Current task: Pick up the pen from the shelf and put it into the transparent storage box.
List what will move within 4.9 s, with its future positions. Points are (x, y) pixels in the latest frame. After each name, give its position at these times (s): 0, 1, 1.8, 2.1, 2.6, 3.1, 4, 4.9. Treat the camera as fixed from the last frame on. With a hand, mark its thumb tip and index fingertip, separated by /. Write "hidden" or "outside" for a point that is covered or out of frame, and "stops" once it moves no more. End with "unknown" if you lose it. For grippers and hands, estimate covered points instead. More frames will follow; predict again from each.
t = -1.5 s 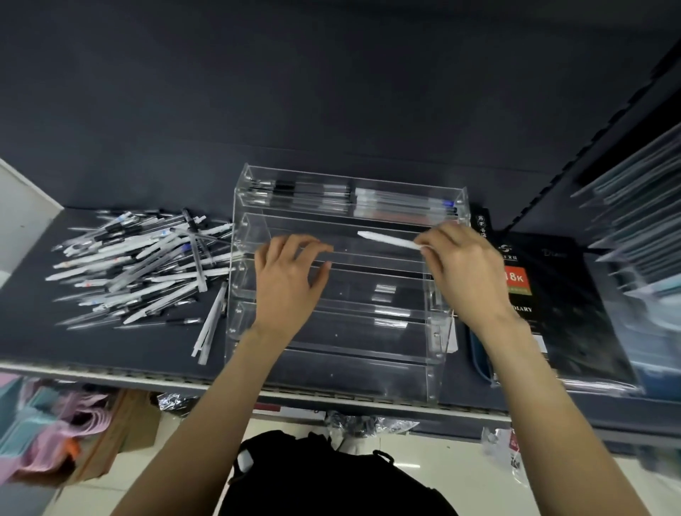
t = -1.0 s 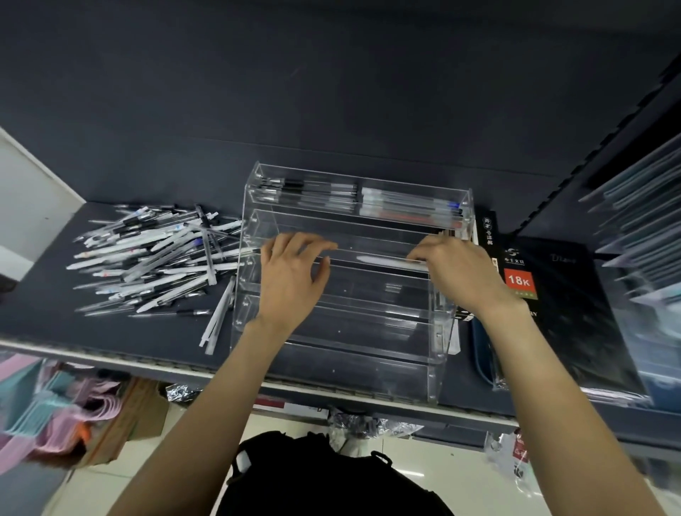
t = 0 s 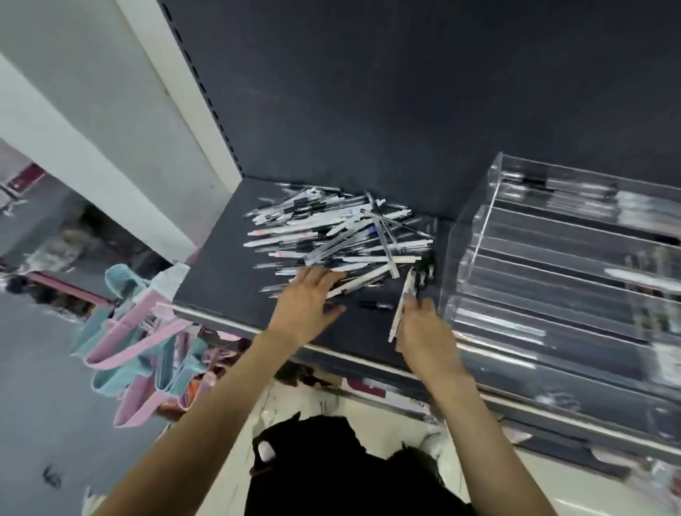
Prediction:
white pen with orange label: hidden hidden (361, 271) (349, 273) (336, 280) (319, 312) (296, 271) (304, 262)
clear pen with black grip: hidden hidden (351, 264) (337, 273) (332, 258) (317, 275) (270, 245) (286, 241)
frosted grey pen: (404, 303) (398, 305) (363, 279) (370, 275) (344, 285) (324, 329) (328, 237) (270, 254)
left hand: (341, 305)/(340, 272) (355, 284)/(362, 266) (345, 285)/(359, 283) (340, 290)/(350, 302) (323, 294)/(342, 289) (325, 306)/(347, 320) (296, 269)/(316, 255) (294, 271)/(314, 272)
right hand: (409, 324)/(405, 297) (386, 305)/(406, 297) (347, 282)/(354, 276) (359, 265)/(364, 271) (331, 264)/(334, 263) (307, 282)/(315, 270) (332, 280)/(337, 289) (310, 298)/(311, 286)

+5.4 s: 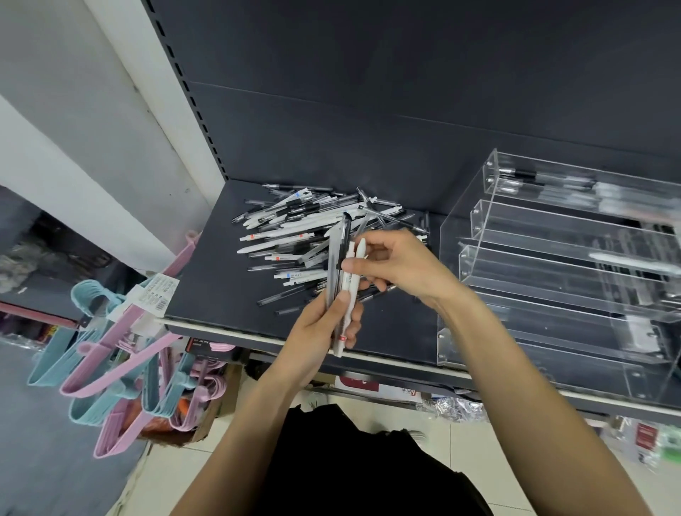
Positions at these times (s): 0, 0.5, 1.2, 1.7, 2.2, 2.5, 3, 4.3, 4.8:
white pen with orange label: (353, 287) (376, 267) (361, 253) (348, 257) (464, 281) (626, 273) (609, 251) (671, 257) (671, 257)
white pen with orange label: (346, 282) (366, 272) (356, 264) (340, 256) (448, 279) (561, 293) (569, 258) (602, 239) (609, 246)
clear pen with black grip: (344, 250) (357, 267) (338, 254) (330, 248) (449, 279) (563, 282) (582, 254) (605, 258) (606, 257)
frosted grey pen: (333, 266) (347, 275) (333, 264) (326, 253) (442, 272) (556, 284) (578, 263) (596, 250) (595, 250)
left hand: (348, 290)/(369, 287) (366, 304)/(382, 292) (360, 284)/(373, 268) (352, 278)/(372, 270) (469, 288)/(490, 277) (587, 303)/(596, 286) (600, 279)/(611, 267) (610, 263)/(624, 256) (607, 261)/(631, 254)
right hand: (343, 267)/(347, 262) (362, 248)/(365, 242) (379, 288)/(386, 293) (356, 299)/(358, 277) (486, 324)/(489, 309) (673, 311)/(671, 301) (671, 245)/(652, 249) (648, 252)/(642, 253) (660, 241)/(641, 242)

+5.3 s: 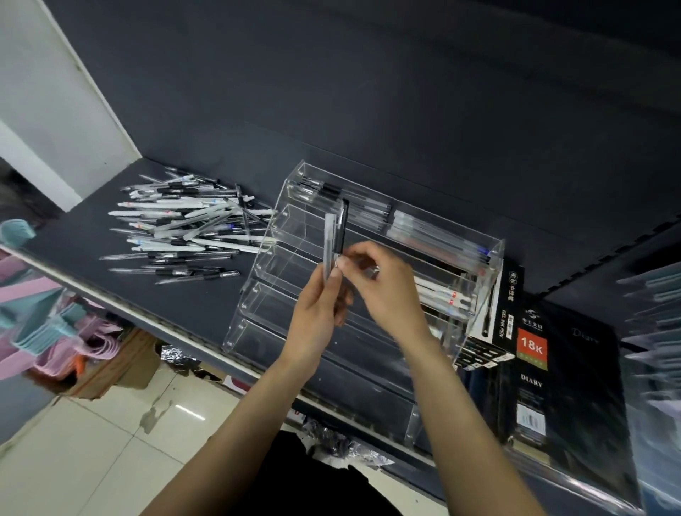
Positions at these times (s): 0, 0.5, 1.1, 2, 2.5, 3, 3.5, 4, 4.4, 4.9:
clear pen with black grip: (340, 239) (335, 193) (318, 187) hidden hidden hidden hidden hidden hidden hidden
frosted grey pen: (329, 248) (247, 228) (271, 240) (424, 236) (430, 235) hidden hidden hidden hidden hidden
left hand: (339, 267)/(356, 263) (255, 244)/(278, 243) (279, 240)/(290, 229) (391, 235)/(393, 226) (387, 238)/(393, 231) (236, 234)/(250, 237) (123, 277)/(130, 256) (144, 273)/(150, 255) (145, 261)/(154, 258) (116, 218)/(116, 226)
right hand: (337, 259)/(338, 255) (341, 184)/(342, 176) (318, 200)/(317, 190) (462, 235)/(458, 234) (473, 232)/(469, 232) (390, 252)/(384, 237) (187, 281)/(183, 262) (188, 281)/(193, 260) (197, 283)/(205, 274) (192, 227)/(209, 229)

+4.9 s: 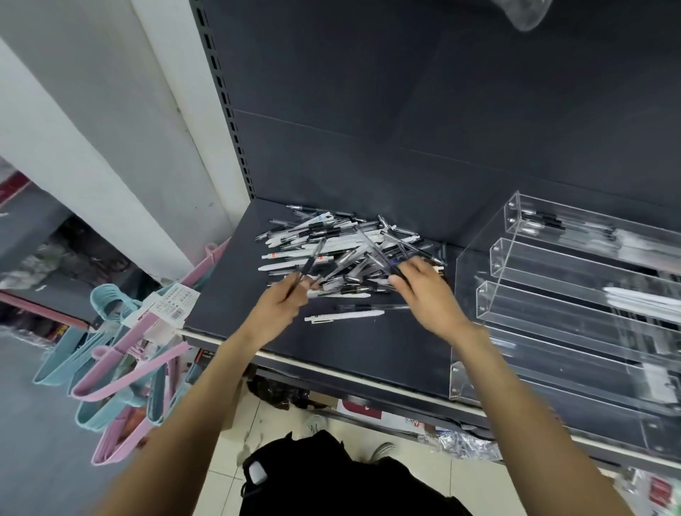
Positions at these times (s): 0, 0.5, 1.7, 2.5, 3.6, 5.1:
black gel pen: (379, 255) (380, 248) (371, 289) (419, 276) (574, 284) (628, 285)
black gel pen: (375, 261) (365, 279) (360, 275) (400, 276) (491, 278) (584, 232)
black gel pen: (311, 263) (345, 258) (350, 287) (393, 277) (490, 280) (515, 271)
black gel pen: (304, 271) (336, 264) (342, 293) (386, 279) (498, 289) (533, 273)
left hand: (309, 280)/(316, 289) (341, 279)/(355, 285) (348, 308)/(360, 322) (395, 300)/(413, 308) (506, 303)/(527, 300) (535, 287)/(548, 281)
right hand: (390, 276)/(395, 273) (362, 271)/(356, 272) (369, 268)/(392, 229) (410, 279)/(419, 255) (557, 267)/(533, 275) (568, 264)/(548, 256)

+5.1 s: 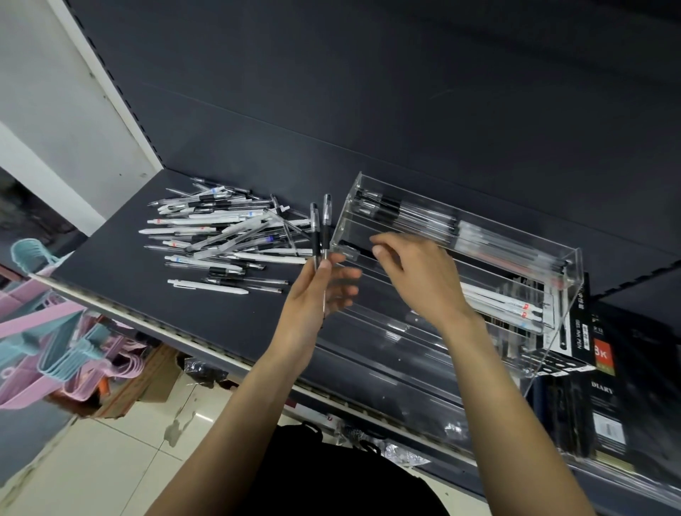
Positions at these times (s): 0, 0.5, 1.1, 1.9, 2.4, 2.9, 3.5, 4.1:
black gel pen: (316, 243) (410, 239) (374, 247) hidden hidden (373, 253) hidden hidden
black gel pen: (326, 245) (360, 238) (299, 263) (378, 224) (397, 254) (374, 247) hidden hidden
left hand: (328, 259)/(349, 257) (367, 261)/(379, 230) (301, 259)/(327, 246) (389, 229)/(375, 227) (374, 256)/(365, 257) (246, 248)/(261, 242) (205, 285)/(212, 250) (204, 277)/(209, 254)
right hand: (377, 244)/(370, 237) (398, 247)/(399, 219) (382, 242)/(384, 240) (408, 250)/(402, 242) (426, 265)/(425, 267) (397, 245)/(392, 240) (254, 291)/(258, 267) (258, 299)/(273, 286)

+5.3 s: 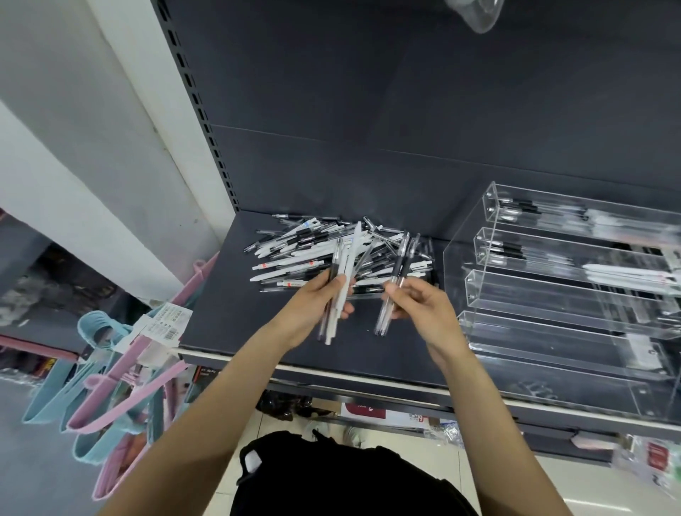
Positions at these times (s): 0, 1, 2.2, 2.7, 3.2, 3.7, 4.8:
bunch of white and black pens: (340, 283) (326, 305) (293, 311) (314, 314) (408, 332) (463, 340) (505, 320)
black gel pen: (399, 283) (345, 278) hidden hidden (422, 309) (573, 217) (575, 217)
black gel pen: (392, 283) (339, 279) hidden hidden (410, 317) (467, 324) (566, 256)
left hand: (343, 277)/(356, 279) (337, 309)/(344, 293) (305, 318)/(302, 318) (317, 306)/(329, 315) (416, 323)/(430, 319) (466, 324)/(476, 313) (512, 303)/(518, 284)
right hand: (386, 287)/(384, 296) (327, 293)/(348, 298) (280, 303)/(293, 304) (314, 290)/(334, 282) (400, 302)/(409, 304) (588, 245)/(567, 226) (585, 269)/(578, 260)

